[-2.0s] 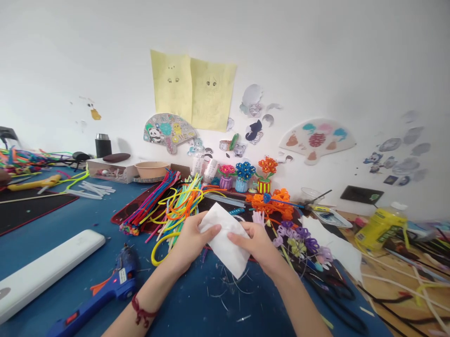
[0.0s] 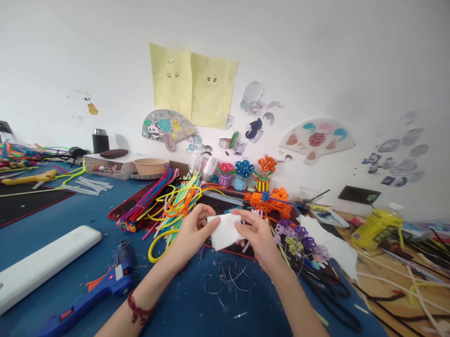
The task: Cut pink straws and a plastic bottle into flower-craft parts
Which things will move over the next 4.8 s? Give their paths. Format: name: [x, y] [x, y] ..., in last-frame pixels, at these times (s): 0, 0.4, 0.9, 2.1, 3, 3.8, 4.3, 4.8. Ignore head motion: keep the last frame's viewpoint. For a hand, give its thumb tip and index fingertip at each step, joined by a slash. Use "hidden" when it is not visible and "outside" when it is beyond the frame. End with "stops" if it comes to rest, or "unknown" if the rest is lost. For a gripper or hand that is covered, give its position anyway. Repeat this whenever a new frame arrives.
white paper tissue: [226, 231] [225, 228] [211, 193] hidden [174, 197] stops
clear plastic bottle bottom: hidden hidden [233, 227] [245, 222] [233, 210] [239, 217] [241, 212] [238, 215]
left hand: [221, 219]/[217, 218] [228, 229]/[221, 229] [209, 192]/[207, 195] [190, 198]/[191, 182] [236, 224]/[232, 204] [234, 220]/[237, 206] [236, 218]/[239, 203] [242, 223]/[241, 205]
right hand: [234, 224]/[231, 214] [229, 225]/[226, 217] [231, 228]/[241, 206] [253, 207]/[233, 214] [237, 219]/[238, 206] [234, 223]/[244, 205] [240, 215]/[245, 204] [250, 208]/[240, 204]

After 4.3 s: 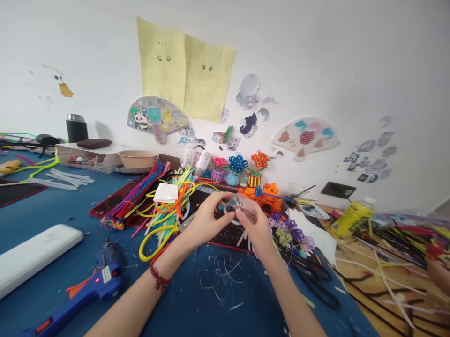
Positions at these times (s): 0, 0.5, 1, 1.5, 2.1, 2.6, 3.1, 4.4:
clear plastic bottle bottom: [238, 207] [235, 210] [231, 205] [234, 202] [236, 204] [232, 206] [228, 217] [227, 216]
purple pipe-cleaner flowers: [289, 234] [289, 234] [289, 234] [289, 234] [289, 234] [289, 234] [279, 231] [283, 230]
left hand: [233, 213]/[235, 198] [238, 218]/[238, 200] [227, 198]/[226, 187] [236, 209]/[227, 188] [235, 213]/[230, 190] [236, 217]/[228, 195] [222, 228]/[226, 201] [227, 219]/[225, 209]
right hand: [236, 210]/[240, 199] [246, 203]/[236, 199] [243, 210]/[237, 202] [246, 206]/[235, 207] [235, 212]/[238, 198] [235, 211]/[234, 204] [283, 206]/[279, 203] [284, 208]/[281, 220]

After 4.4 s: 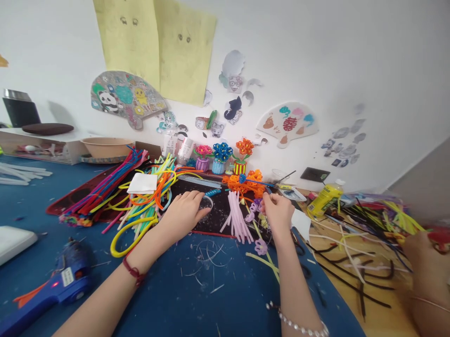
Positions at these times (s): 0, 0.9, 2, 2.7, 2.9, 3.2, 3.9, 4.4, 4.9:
purple pipe-cleaner flowers: [262, 215] [274, 218] stops
folded pink straw: hidden hidden [209, 195] [215, 207] [226, 202] [226, 201] [229, 207] [225, 202] [221, 200]
bundle of pink straws: [238, 218] [236, 217] [233, 227] stops
left hand: [208, 209]/[206, 198] [200, 197]/[201, 195] [222, 200]/[215, 203] [219, 198]/[216, 216] [227, 204]/[218, 223] [227, 205]/[219, 224] [229, 210]/[219, 228] [221, 211]/[220, 207] [218, 209]/[215, 202]
right hand: [265, 194]/[262, 206] [235, 216]/[237, 215] [216, 208]/[217, 204] [233, 196]/[228, 199] [229, 197]/[227, 203] [226, 199]/[223, 204] [231, 199]/[223, 203] [234, 190]/[231, 195] [229, 193]/[226, 197]

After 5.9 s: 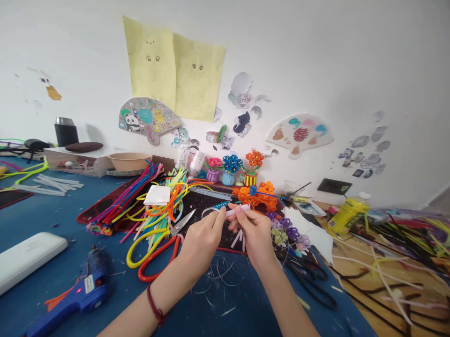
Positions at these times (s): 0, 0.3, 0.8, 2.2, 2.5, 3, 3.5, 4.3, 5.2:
folded pink straw: [233, 213] [233, 213] [233, 209] [230, 215] [226, 218] [226, 222] stops
left hand: [221, 224]/[227, 211] [221, 225]/[228, 211] [220, 221]/[225, 207] [226, 211]/[224, 220] [225, 216]/[225, 226] [220, 221]/[224, 226] [224, 226]/[229, 227] [219, 223]/[219, 233] [230, 225]/[223, 226]
right hand: [236, 208]/[228, 217] [235, 208]/[228, 218] [243, 206]/[238, 206] [231, 212]/[229, 221] [227, 219]/[225, 227] [225, 222]/[224, 229] [229, 226]/[228, 237] [226, 222]/[224, 229] [226, 224]/[226, 234]

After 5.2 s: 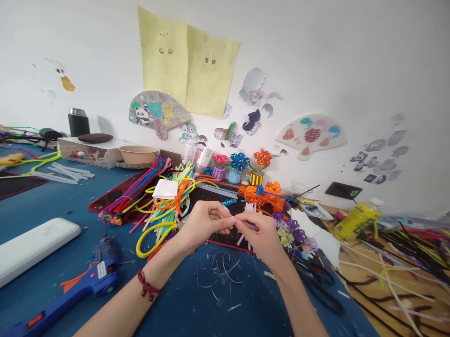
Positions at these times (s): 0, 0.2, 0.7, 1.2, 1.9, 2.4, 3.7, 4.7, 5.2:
folded pink straw: [237, 220] [235, 219] [237, 217] [237, 229] [231, 231] [230, 234] [202, 227] [186, 219] [198, 202]
left hand: [240, 222]/[232, 223] [238, 221]/[230, 221] [236, 219]/[237, 211] [234, 215]/[233, 215] [234, 220]/[230, 227] [233, 221]/[229, 230] [206, 211]/[201, 218] [181, 203]/[179, 208] [192, 191]/[190, 199]
right hand: [235, 220]/[234, 230] [235, 221]/[231, 228] [237, 219]/[238, 235] [240, 224]/[231, 232] [229, 228]/[233, 243] [228, 231]/[236, 246] [244, 229]/[244, 230] [246, 240]/[242, 238] [250, 234]/[244, 236]

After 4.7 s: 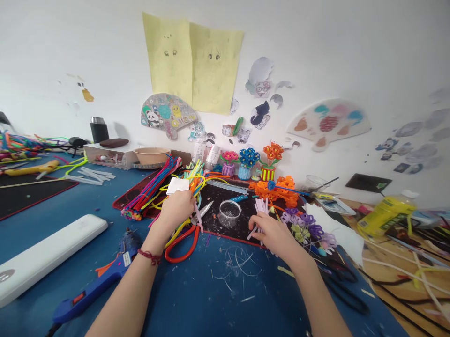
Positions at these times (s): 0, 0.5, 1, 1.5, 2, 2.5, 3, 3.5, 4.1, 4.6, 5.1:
folded pink straw: [198, 214] [209, 198] hidden hidden hidden hidden hidden hidden hidden hidden hidden
bundle of pink straws: [262, 217] [265, 221] [265, 215] [279, 215] [286, 217] [267, 230] stops
single pink straw: hidden hidden hidden hidden [267, 220] [257, 195] [245, 199] [247, 195] [247, 188] [249, 191] [265, 197]
left hand: [193, 199]/[191, 204] [202, 188]/[200, 195] [255, 194]/[249, 198] [270, 215]/[261, 219] [258, 223]/[262, 225] [263, 207]/[261, 213] [255, 198]/[250, 204] [206, 177]/[210, 175] [251, 189]/[250, 195] [249, 190]/[251, 196] [266, 203]/[256, 218]
right hand: [258, 234]/[253, 232] [261, 229]/[255, 230] [264, 222]/[265, 208] [270, 205]/[269, 200] [280, 210]/[281, 197] [261, 200]/[253, 207] [257, 207]/[251, 208] [259, 207]/[255, 201] [264, 201]/[266, 199] [266, 200]/[266, 199] [272, 199]/[268, 199]

